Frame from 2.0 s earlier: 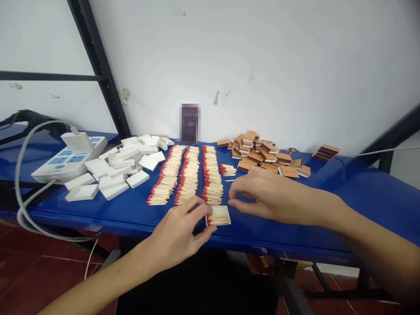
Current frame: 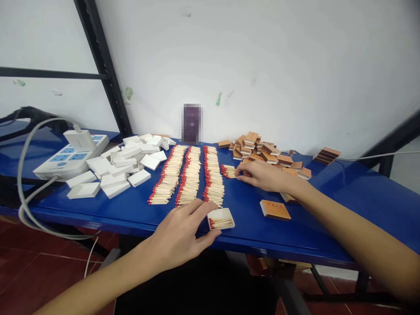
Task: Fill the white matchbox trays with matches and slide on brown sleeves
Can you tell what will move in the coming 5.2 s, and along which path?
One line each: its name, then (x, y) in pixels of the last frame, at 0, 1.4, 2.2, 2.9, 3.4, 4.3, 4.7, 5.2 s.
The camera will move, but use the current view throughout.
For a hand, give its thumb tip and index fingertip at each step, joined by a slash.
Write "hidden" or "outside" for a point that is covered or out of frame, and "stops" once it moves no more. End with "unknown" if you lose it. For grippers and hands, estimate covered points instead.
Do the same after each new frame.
red-tipped match: hidden (231, 179) (216, 210) hidden hidden hidden hidden hidden
red-tipped match: hidden hidden hidden (231, 178) (217, 215) hidden hidden hidden
right hand: (239, 177)/(237, 179) (238, 178)/(238, 181) (226, 214)/(225, 219) (240, 179)/(242, 182) (228, 215)/(228, 218) (237, 174)/(237, 176) (240, 176)/(239, 178) (239, 182)/(243, 186)

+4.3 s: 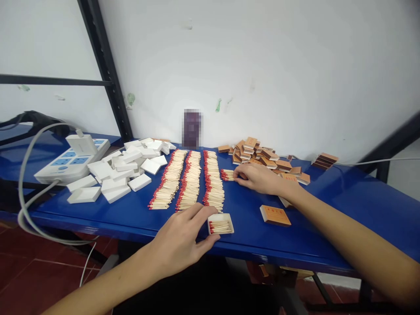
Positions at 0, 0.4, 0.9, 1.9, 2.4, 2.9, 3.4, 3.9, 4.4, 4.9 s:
red-tipped match: hidden (231, 181) (231, 188) (231, 188) (216, 221) hidden hidden hidden hidden hidden
red-tipped match: hidden hidden hidden hidden (232, 187) (232, 187) (232, 187) (227, 221) hidden hidden
left hand: (214, 233)/(218, 213) (215, 233)/(219, 213) (215, 233)/(218, 213) (215, 234)/(218, 213) (215, 235)/(214, 217) (219, 236)/(219, 214) (215, 235)/(220, 220) (220, 237)/(221, 215) stops
right hand: (237, 179)/(236, 181) (239, 181)/(239, 183) (239, 187)/(242, 191) (238, 190)/(239, 192) (225, 226)/(229, 230) (239, 188)/(238, 187) (239, 186)/(241, 188) (238, 223)/(243, 226) (240, 182)/(238, 181) (235, 180)/(234, 182)

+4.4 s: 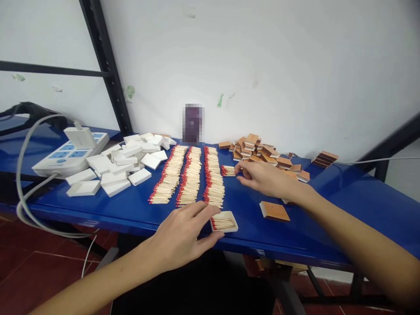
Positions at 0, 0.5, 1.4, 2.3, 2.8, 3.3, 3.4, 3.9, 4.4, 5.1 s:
red-tipped match: hidden (228, 175) (225, 212) hidden hidden hidden hidden hidden hidden hidden
red-tipped match: hidden hidden hidden hidden (227, 175) (226, 202) (224, 211) hidden hidden hidden
left hand: (221, 232)/(222, 213) (219, 233)/(221, 214) (218, 230)/(212, 220) (218, 232)/(218, 214) stops
right hand: (240, 178)/(238, 176) (235, 176)/(234, 178) (238, 211)/(241, 216) (235, 175)/(233, 176) (234, 175)/(234, 179) (237, 204)/(240, 207) (233, 214)/(238, 217) (235, 184)/(233, 185) (236, 174)/(233, 175) (235, 178)/(236, 180)

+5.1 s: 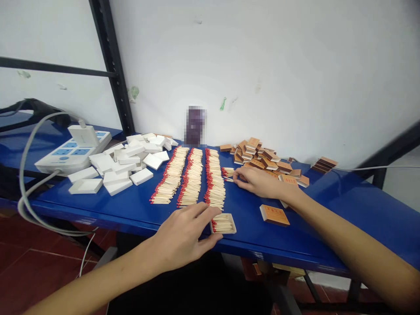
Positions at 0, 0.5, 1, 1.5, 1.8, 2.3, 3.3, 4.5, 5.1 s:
red-tipped match: (230, 180) (230, 182) (229, 182) (231, 190) (222, 217) hidden hidden hidden hidden
left hand: (218, 235)/(221, 215) (219, 233)/(221, 214) (219, 234)/(221, 215) (220, 233)/(222, 209) (220, 234)/(222, 208) (220, 235)/(219, 225) (219, 233)/(222, 211) (220, 235)/(219, 222) (220, 234)/(219, 220)
right hand: (236, 181)/(236, 183) (235, 180)/(237, 184) (236, 182)/(238, 185) (239, 194)/(242, 196) (231, 223)/(235, 225) (239, 181)/(237, 181) (235, 178)/(239, 183) (242, 176)/(239, 177) (236, 176)/(232, 178)

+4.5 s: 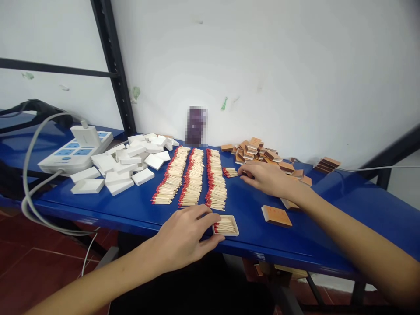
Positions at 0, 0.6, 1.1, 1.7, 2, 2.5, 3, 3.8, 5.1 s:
red-tipped match: hidden hidden hidden (232, 179) (232, 178) (232, 179) (220, 218) hidden hidden
right hand: (243, 176)/(241, 177) (237, 176)/(234, 178) (238, 176)/(233, 177) (237, 179)/(236, 179) (238, 178)/(236, 181) (237, 179)/(238, 183) (227, 227)/(232, 228) (236, 176)/(232, 175) (236, 178)/(233, 179)

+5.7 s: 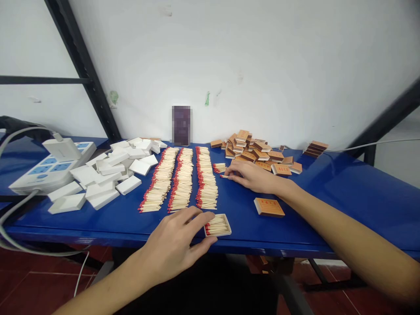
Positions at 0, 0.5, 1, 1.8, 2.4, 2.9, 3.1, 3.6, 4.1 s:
white matchbox tray: (218, 225) (217, 226) (213, 224) (215, 225) (217, 226) (217, 226) (217, 225) (214, 227) (201, 249)
brown matchbox sleeve: (270, 207) (270, 207) (270, 207) (270, 207) (270, 207) (250, 230) (242, 228) (233, 229) (210, 253)
red-tipped match: (224, 177) (233, 179) (213, 219) hidden hidden hidden hidden hidden hidden
left hand: (213, 236)/(214, 218) (211, 235)/(213, 210) (208, 235)/(204, 226) (211, 236)/(209, 226) (213, 235)/(211, 222) (214, 235)/(216, 220) (213, 234)/(215, 225) (212, 237)/(217, 210) (219, 289)/(221, 224)
right hand: (228, 176)/(226, 178) (238, 181)/(242, 185) (223, 231)/(227, 232) (224, 230)/(226, 228) (234, 212)/(236, 212) (249, 239)/(237, 220) (240, 239)/(231, 216) (231, 241)/(221, 220) (217, 268)/(207, 259)

